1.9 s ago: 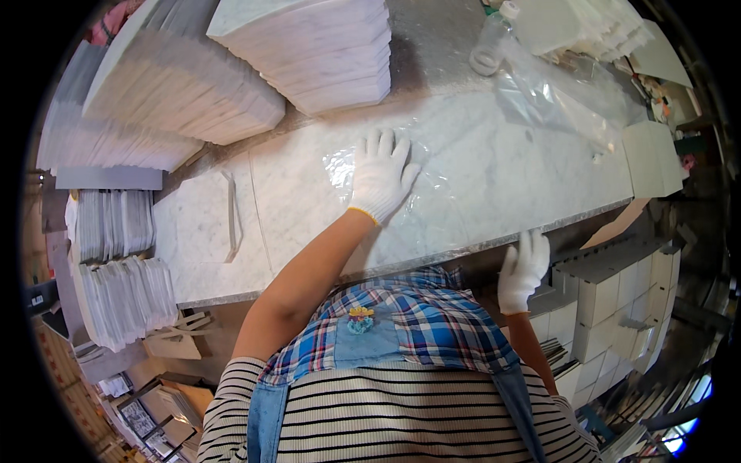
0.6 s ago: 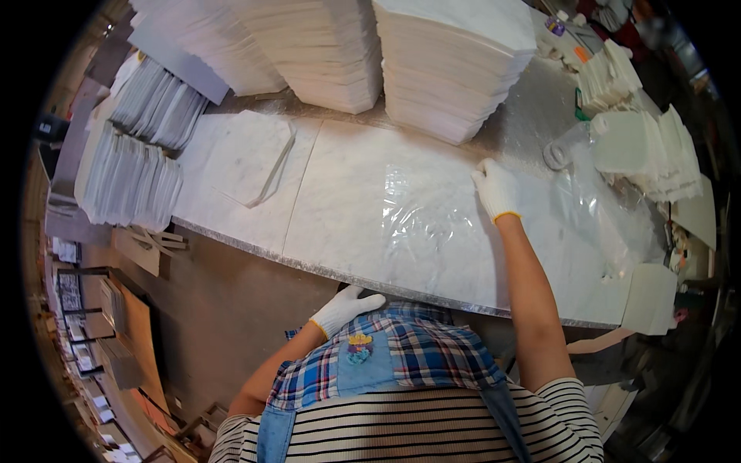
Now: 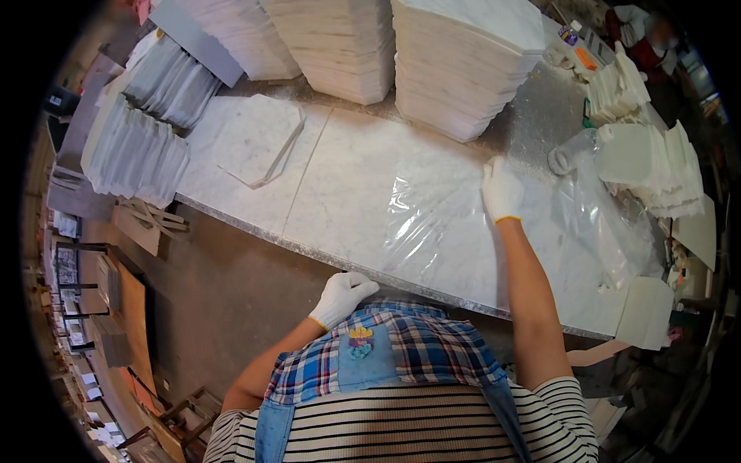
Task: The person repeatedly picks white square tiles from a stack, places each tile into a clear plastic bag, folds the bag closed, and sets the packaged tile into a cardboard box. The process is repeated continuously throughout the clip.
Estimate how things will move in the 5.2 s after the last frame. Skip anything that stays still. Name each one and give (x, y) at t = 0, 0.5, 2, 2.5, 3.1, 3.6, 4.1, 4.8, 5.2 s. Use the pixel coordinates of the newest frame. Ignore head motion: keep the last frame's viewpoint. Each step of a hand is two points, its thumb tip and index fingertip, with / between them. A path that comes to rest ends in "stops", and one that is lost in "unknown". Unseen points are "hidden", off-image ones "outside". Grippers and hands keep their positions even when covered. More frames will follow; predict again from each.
clear plastic wrapping sheet: (433, 227) (441, 220) (451, 211) stops
white octagonal marble tile: hidden hidden outside outside outside outside outside hidden (134, 28)
left hand: (374, 286)/(372, 290) (403, 283)/(407, 260) (397, 142)/(385, 105) (420, 37)/(384, 6) (394, 16)/outside outside outside outside (117, 58)/(154, 19)
right hand: (487, 165)/(493, 168) (497, 158)/(504, 159) (550, 90)/(545, 82) (549, 55)/(535, 55) (547, 55)/(536, 60) (526, 16)/outside outside unknown

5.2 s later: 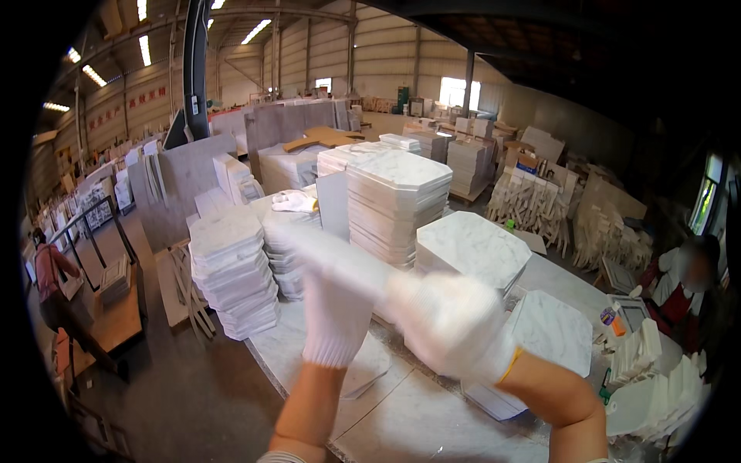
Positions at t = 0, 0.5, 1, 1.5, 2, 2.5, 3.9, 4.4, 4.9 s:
white octagonal marble tile: (342, 260) (331, 330) (361, 343) (380, 349) (379, 355) (384, 364) (404, 410) (419, 410) (415, 411)
white octagonal marble tile: (475, 248) (475, 248) (464, 247) (438, 262) (423, 268) (431, 252) (411, 402) (426, 403) (422, 404)
left hand: (304, 254)/(338, 234) (289, 336)/(317, 309) (314, 346)/(347, 323) (335, 347)/(368, 328) (374, 356)/(389, 333) (372, 369)/(399, 347) (388, 397)/(400, 399) (379, 370)/(395, 365) (396, 388)/(395, 374)
right hand: (406, 305)/(397, 281) (384, 355)/(376, 340) (497, 232)/(503, 227) (485, 259)/(494, 241) (445, 301)/(434, 284) (466, 269)/(462, 260) (427, 419)/(431, 406) (431, 440)/(457, 408) (422, 430)/(455, 409)

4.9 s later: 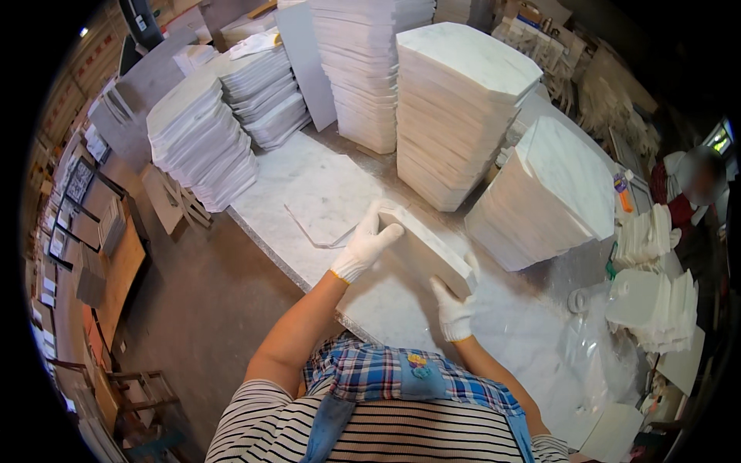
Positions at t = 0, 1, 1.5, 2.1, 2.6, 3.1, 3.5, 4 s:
clear plastic wrapping sheet: (480, 324) (480, 324) (480, 324) (480, 324) (480, 324) (479, 310) (495, 317) (495, 310)
white octagonal marble tile: (423, 255) (469, 347) (437, 369) (443, 369) stops
white octagonal marble tile: (431, 245) (468, 349) (436, 371) (442, 371) stops
left hand: (400, 225)/(397, 209) (455, 315)/(428, 310) (428, 341)/(399, 334) (435, 342)/(403, 337) (448, 316)/(429, 305) (473, 275)/(466, 270) (477, 272)/(478, 266) (483, 259)/(482, 255)
right hand: (432, 279)/(467, 255) (490, 373)/(489, 367) (461, 394)/(461, 393) (474, 385)/(467, 398) (493, 365)/(500, 370) (507, 297)/(512, 298) (529, 310)/(532, 301) (539, 298)/(539, 293)

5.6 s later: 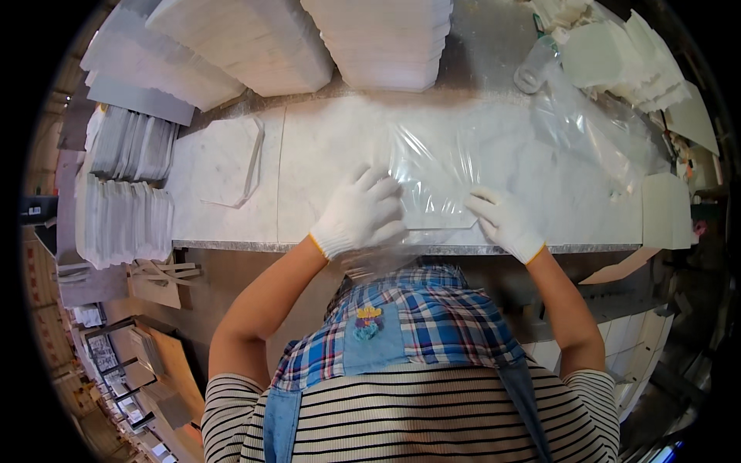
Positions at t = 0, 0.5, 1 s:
left hand: (398, 228)/(396, 207) (407, 232)/(428, 209) (408, 232)/(426, 210)
right hand: (481, 214)/(469, 202) (454, 239)/(447, 226) (471, 256)/(465, 251)

